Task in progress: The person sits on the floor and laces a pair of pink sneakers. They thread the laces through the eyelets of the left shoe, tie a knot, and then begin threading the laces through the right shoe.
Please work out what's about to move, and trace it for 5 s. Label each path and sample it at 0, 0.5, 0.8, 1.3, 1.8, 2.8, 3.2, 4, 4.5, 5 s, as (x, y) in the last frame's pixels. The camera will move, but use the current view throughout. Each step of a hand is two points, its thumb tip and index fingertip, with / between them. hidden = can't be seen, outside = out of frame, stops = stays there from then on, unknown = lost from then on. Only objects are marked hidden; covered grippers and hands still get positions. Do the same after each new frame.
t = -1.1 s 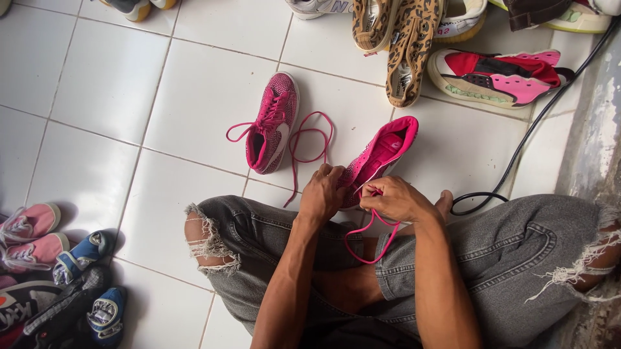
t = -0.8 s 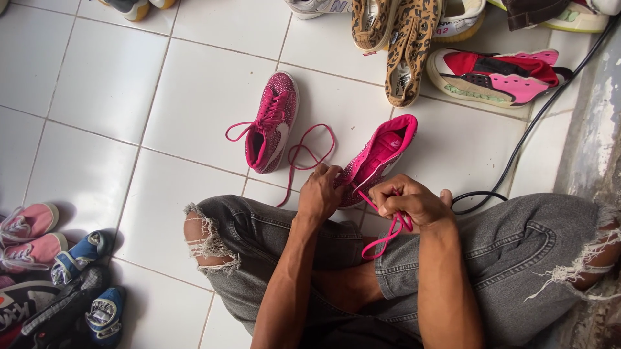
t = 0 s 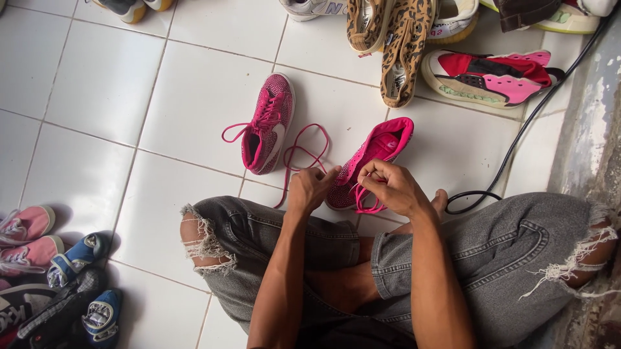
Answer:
pink shoelace: (335, 176) (332, 167) (332, 167) (302, 165) (333, 168) (322, 187) (324, 186) (320, 187) (338, 185) (334, 188)
left hand: (338, 171)/(327, 187) (330, 165)/(336, 166) (338, 166)/(337, 165) (246, 149)/(257, 139) (338, 167)/(345, 162) (319, 157)/(321, 162) (316, 159)/(322, 161) (326, 165)/(320, 166) (343, 196)/(338, 196) (348, 188)/(346, 181)
right hand: (362, 183)/(359, 184) (344, 178)/(337, 164) (337, 177)/(339, 170) (343, 183)/(343, 180) (332, 184)/(330, 181) (327, 190)/(331, 197) (330, 190)/(331, 196) (330, 187)/(322, 187) (350, 161)/(348, 163) (338, 166)/(343, 168)

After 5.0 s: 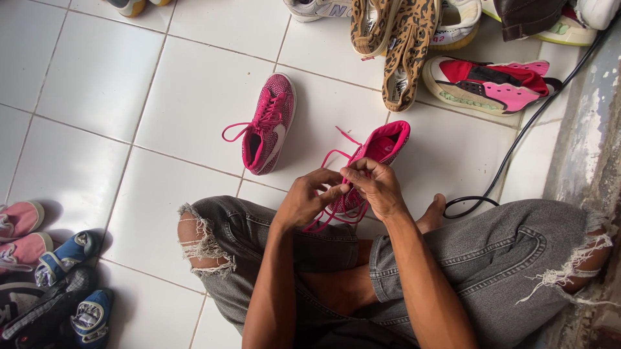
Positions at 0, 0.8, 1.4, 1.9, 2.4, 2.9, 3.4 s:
pink shoelace: (336, 190) (328, 196) (318, 196) (337, 193) (340, 203) stops
left hand: (350, 190)/(348, 184) (330, 167)/(331, 170) (279, 149)/(287, 143) (338, 165)/(346, 168) (342, 193)/(343, 201) (336, 166)/(341, 165) (346, 175)/(351, 175)
right hand: (340, 169)/(345, 170) (331, 196)/(338, 191) (335, 220)/(340, 216) (364, 182)/(350, 191) (356, 167)/(347, 171) (352, 173)/(352, 164) (352, 169)/(351, 160)

